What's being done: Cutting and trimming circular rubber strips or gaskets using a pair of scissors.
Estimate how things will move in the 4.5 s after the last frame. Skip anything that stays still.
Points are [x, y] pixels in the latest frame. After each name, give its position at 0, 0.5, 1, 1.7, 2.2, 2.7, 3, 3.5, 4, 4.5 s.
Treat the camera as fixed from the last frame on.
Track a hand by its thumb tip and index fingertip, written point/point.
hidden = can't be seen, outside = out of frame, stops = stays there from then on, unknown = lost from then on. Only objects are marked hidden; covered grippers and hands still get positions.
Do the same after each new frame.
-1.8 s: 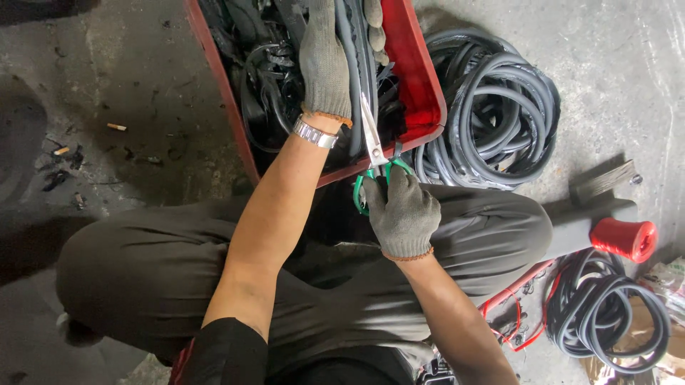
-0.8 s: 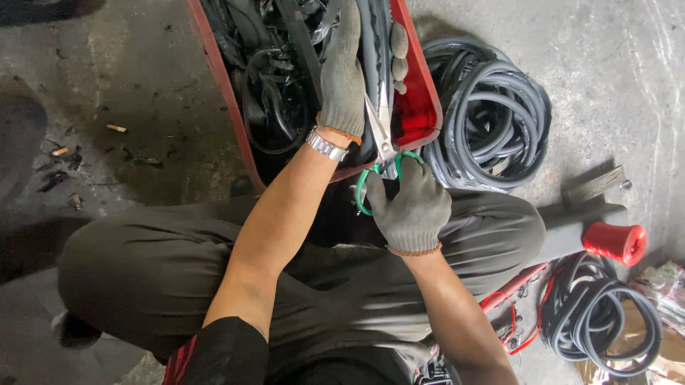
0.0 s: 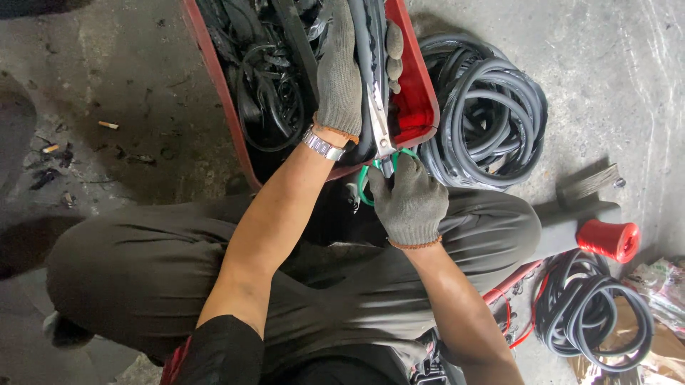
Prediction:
green-handled scissors: [384, 148] [389, 163] [381, 164] [382, 151] [383, 146] [394, 157] [394, 143] [395, 131] [399, 128] [395, 143]
gray rubber gasket loop: [370, 62] [363, 65] [367, 66] [367, 64] [359, 67] [376, 65] [375, 56] [376, 54] [373, 55] [362, 51]
left hand: [341, 14]/[385, 35] [321, 5]/[374, 5] [324, 9]/[377, 13] [330, 17]/[381, 29] [326, 11]/[372, 37] [341, 23]/[390, 39] [343, 29]/[396, 48] [343, 32]/[394, 50] [344, 27]/[395, 61] outside
right hand: [370, 168]/[399, 159] [384, 183]/[404, 170] [368, 187]/[400, 171] [363, 175]/[403, 162] [371, 172]/[403, 169] [382, 180]/[411, 169] [382, 166]/[413, 158] [376, 159]/[409, 157] [389, 156]/[419, 150] [389, 167]/[411, 154]

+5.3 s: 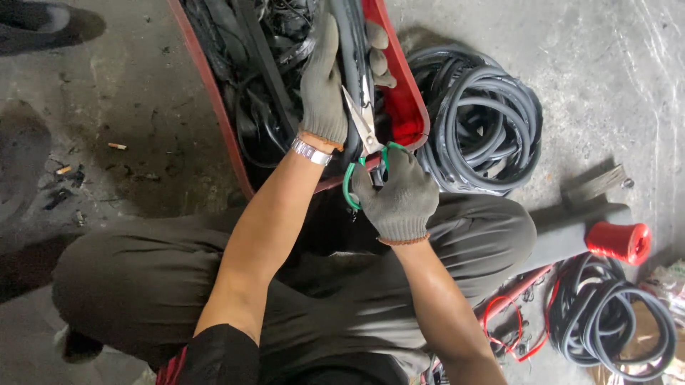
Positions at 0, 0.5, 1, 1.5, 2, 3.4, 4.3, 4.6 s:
green-handled scissors: [370, 143] [371, 142] [380, 144] [390, 150] [396, 159] [380, 196] [385, 189] [381, 173]
gray rubber gasket loop: [355, 62] [351, 68] [351, 69] [367, 68] [358, 80] [345, 82] [351, 85] [351, 85]
left hand: [328, 27]/[356, 12] [317, 35]/[351, 22] [316, 30]/[352, 19] [335, 38]/[383, 37] [314, 37]/[372, 40] [289, 23]/[344, 31] [298, 28]/[354, 34] [301, 27]/[353, 37]
right hand: [359, 162]/[389, 146] [355, 167]/[387, 152] [370, 164]/[393, 155] [378, 175]/[403, 161] [410, 177]/[412, 172] [374, 221]/[397, 206] [372, 215]/[405, 195] [365, 199]/[400, 183]

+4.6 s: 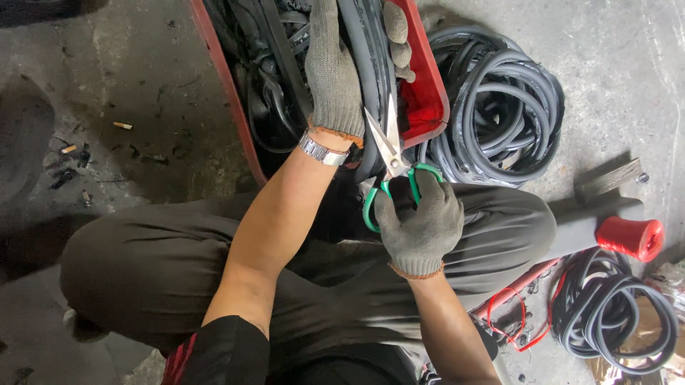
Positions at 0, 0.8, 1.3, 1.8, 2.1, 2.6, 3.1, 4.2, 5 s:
green-handled scissors: [396, 165] [392, 160] [403, 163] [406, 164] [407, 158] [406, 155] [407, 156] [403, 136] [407, 134]
left hand: [324, 3]/[379, 17] [322, 4]/[380, 19] outside/[379, 20] [329, 12]/[382, 9] [327, 10]/[383, 13] [333, 11]/[388, 12] [329, 8]/[386, 9] [338, 13]/[391, 27] [345, 24]/[389, 28]
right hand: [377, 191]/[415, 176] [378, 189]/[413, 172] [394, 188]/[423, 170] [396, 192]/[427, 176] [398, 187]/[428, 172] [398, 186]/[431, 168] [399, 184]/[426, 166] [392, 172]/[426, 153] [393, 168]/[428, 151]

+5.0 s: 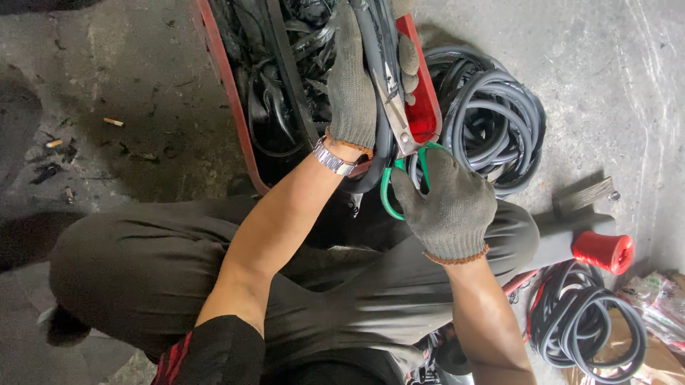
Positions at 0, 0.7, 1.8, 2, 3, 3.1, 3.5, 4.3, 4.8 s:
green-handled scissors: [406, 141] [438, 154] [409, 193] [413, 204] [394, 179] [394, 179] [397, 185] [394, 173] [394, 169]
gray rubber gasket loop: [384, 70] [384, 75] [386, 61] [403, 62] [384, 77] [384, 77] [383, 78] [379, 76] [378, 78]
left hand: [350, 34]/[390, 40] [345, 23]/[397, 45] [360, 6]/[408, 21] [365, 5]/[425, 58] [346, 18]/[387, 23] [347, 18]/[386, 26] [348, 16]/[389, 24] [344, 15]/[383, 24] [344, 15]/[385, 30]
right hand: [391, 173]/[426, 158] [449, 158]/[420, 162] [409, 209]/[405, 194] [409, 230]/[409, 205] [384, 202]/[410, 189] [384, 201]/[410, 188] [387, 205]/[409, 193] [384, 195]/[409, 186] [385, 193]/[407, 187]

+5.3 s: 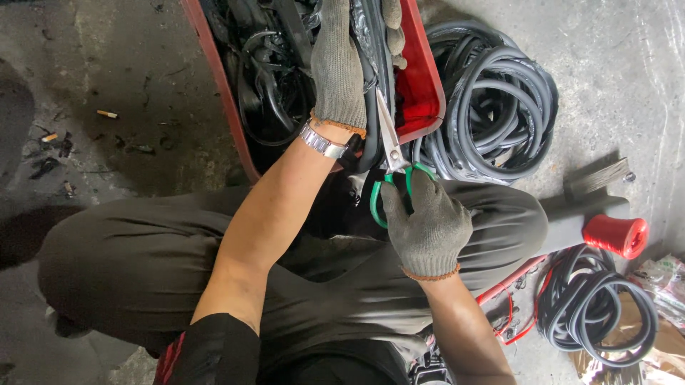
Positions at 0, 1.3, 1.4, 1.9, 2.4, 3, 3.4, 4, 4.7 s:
green-handled scissors: [395, 158] [433, 96] [394, 48] outside [446, 104] [393, 164] [398, 159] [402, 169] [403, 138]
gray rubber gasket loop: [377, 66] [388, 70] [380, 69] [396, 67] [382, 69] [382, 68] [383, 66] [383, 64] [382, 57]
left hand: outside/[380, 8] [354, 13]/[398, 38] [350, 35]/[377, 19] [366, 5]/[413, 24] [343, 3]/[404, 37] [341, 17]/[390, 17] [334, 7]/[392, 18] [340, 8]/[400, 30] [342, 9]/[401, 37]
right hand: [385, 183]/[411, 178] [408, 105]/[433, 104] [378, 80]/[419, 60] outside [429, 130]/[442, 135] [377, 187]/[407, 179] [380, 182]/[413, 179] [389, 191]/[413, 189] [390, 166]/[424, 157]

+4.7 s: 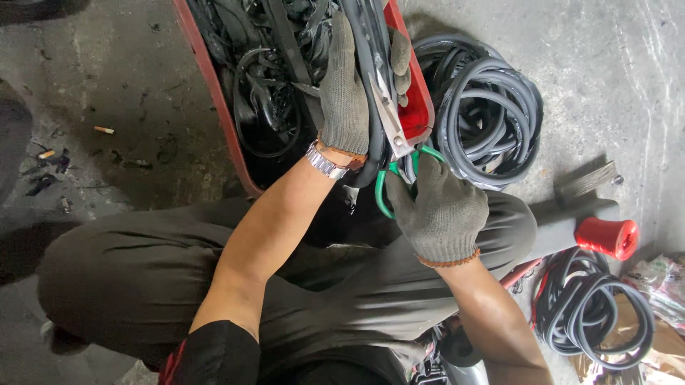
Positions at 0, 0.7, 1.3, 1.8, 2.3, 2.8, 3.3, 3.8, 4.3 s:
green-handled scissors: [399, 145] [412, 145] [408, 176] [392, 170] [395, 167] [384, 146] [389, 142] [394, 148] [399, 133]
gray rubber gasket loop: [377, 70] [364, 71] [378, 50] [382, 57] [390, 66] [368, 66] [370, 63] [378, 67] [387, 62]
left hand: [338, 26]/[394, 50] outside [344, 30]/outside [345, 29]/[389, 12] [353, 34]/[396, 28] [337, 35]/[356, 14] [360, 46]/[358, 7] [346, 26]/[378, 21] [355, 27]/[411, 59]
right hand: [387, 173]/[420, 164] [431, 148]/[395, 167] [402, 201]/[413, 190] [378, 193]/[409, 176] [374, 188]/[409, 184] [368, 170]/[399, 163] [378, 166]/[405, 160] [384, 171]/[415, 160] [383, 160]/[416, 149]

